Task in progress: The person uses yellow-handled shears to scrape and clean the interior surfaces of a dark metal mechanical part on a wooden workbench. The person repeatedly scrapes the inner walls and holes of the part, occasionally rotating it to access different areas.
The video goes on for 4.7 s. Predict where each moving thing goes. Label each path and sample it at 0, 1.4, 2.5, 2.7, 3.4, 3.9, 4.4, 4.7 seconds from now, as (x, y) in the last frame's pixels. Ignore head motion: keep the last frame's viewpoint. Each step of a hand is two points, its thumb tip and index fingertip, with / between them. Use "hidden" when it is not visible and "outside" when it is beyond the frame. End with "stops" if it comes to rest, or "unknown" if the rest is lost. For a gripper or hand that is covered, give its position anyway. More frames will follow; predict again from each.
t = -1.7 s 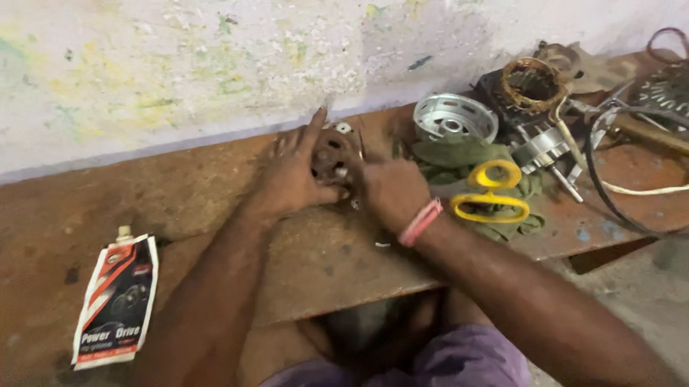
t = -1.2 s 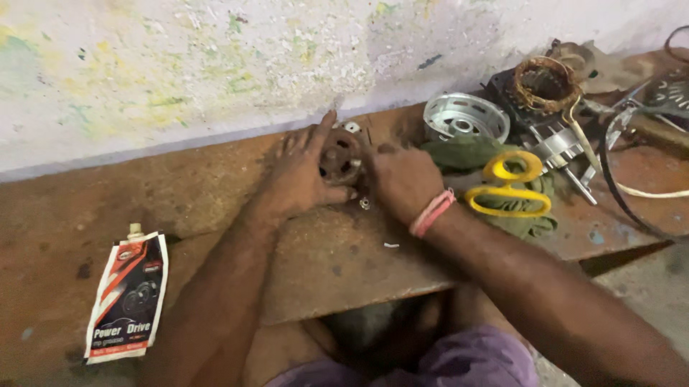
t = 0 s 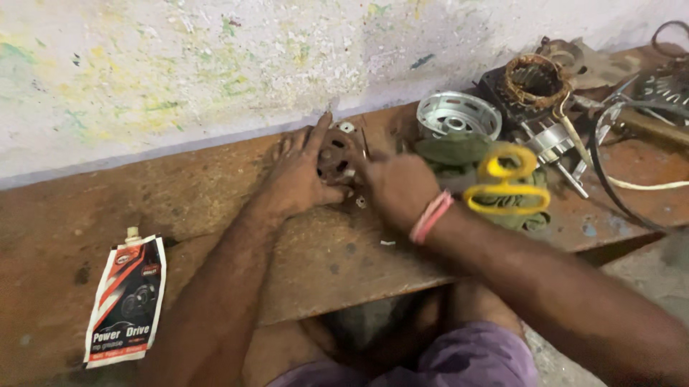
left hand: (346, 202)/(324, 111) (350, 201)/(326, 113) (350, 201)/(329, 114) (348, 203)/(328, 114) (353, 200)/(329, 111) (344, 212)/(325, 115) (363, 184)/(305, 117) (354, 207)/(326, 110)
right hand: (373, 173)/(350, 133) (368, 175)/(364, 155) (376, 170)/(353, 133) (372, 172)/(353, 140) (363, 179)/(361, 170) (375, 172)/(383, 163) (384, 159)/(390, 152) (379, 150)/(380, 148)

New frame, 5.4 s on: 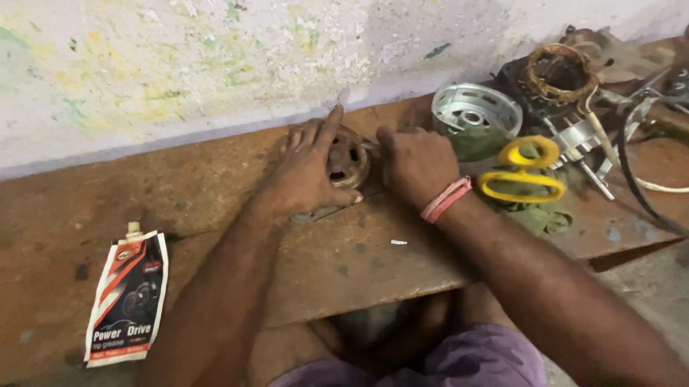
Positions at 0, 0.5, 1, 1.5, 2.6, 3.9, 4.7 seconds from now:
yellow-handled shears: (465, 168) (462, 194) (467, 171) (465, 191) (472, 185) (476, 186) (462, 180)
left hand: (359, 206)/(336, 104) (357, 206)/(334, 106) (358, 203)/(336, 105) (352, 203)/(335, 106) (356, 205)/(337, 108) (374, 186)/(318, 108) (360, 203)/(334, 110)
right hand: (386, 160)/(387, 153) (387, 175)/(380, 164) (391, 169)/(382, 155) (387, 173)/(379, 164) (391, 173)/(382, 159) (392, 155)/(402, 151) (380, 169)/(379, 156)

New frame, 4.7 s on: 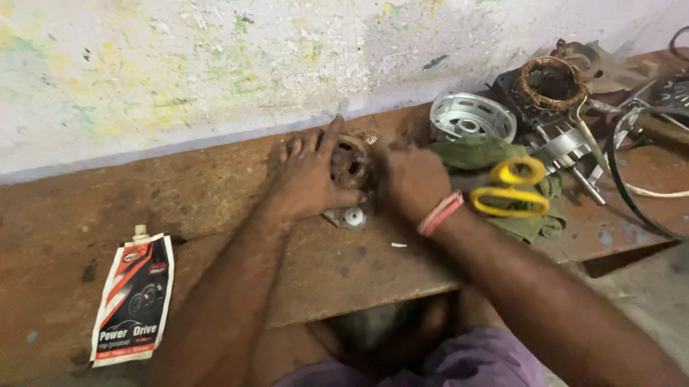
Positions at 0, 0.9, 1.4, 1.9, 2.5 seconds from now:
yellow-handled shears: (458, 184) (455, 201) (459, 179) (457, 201) (461, 183)

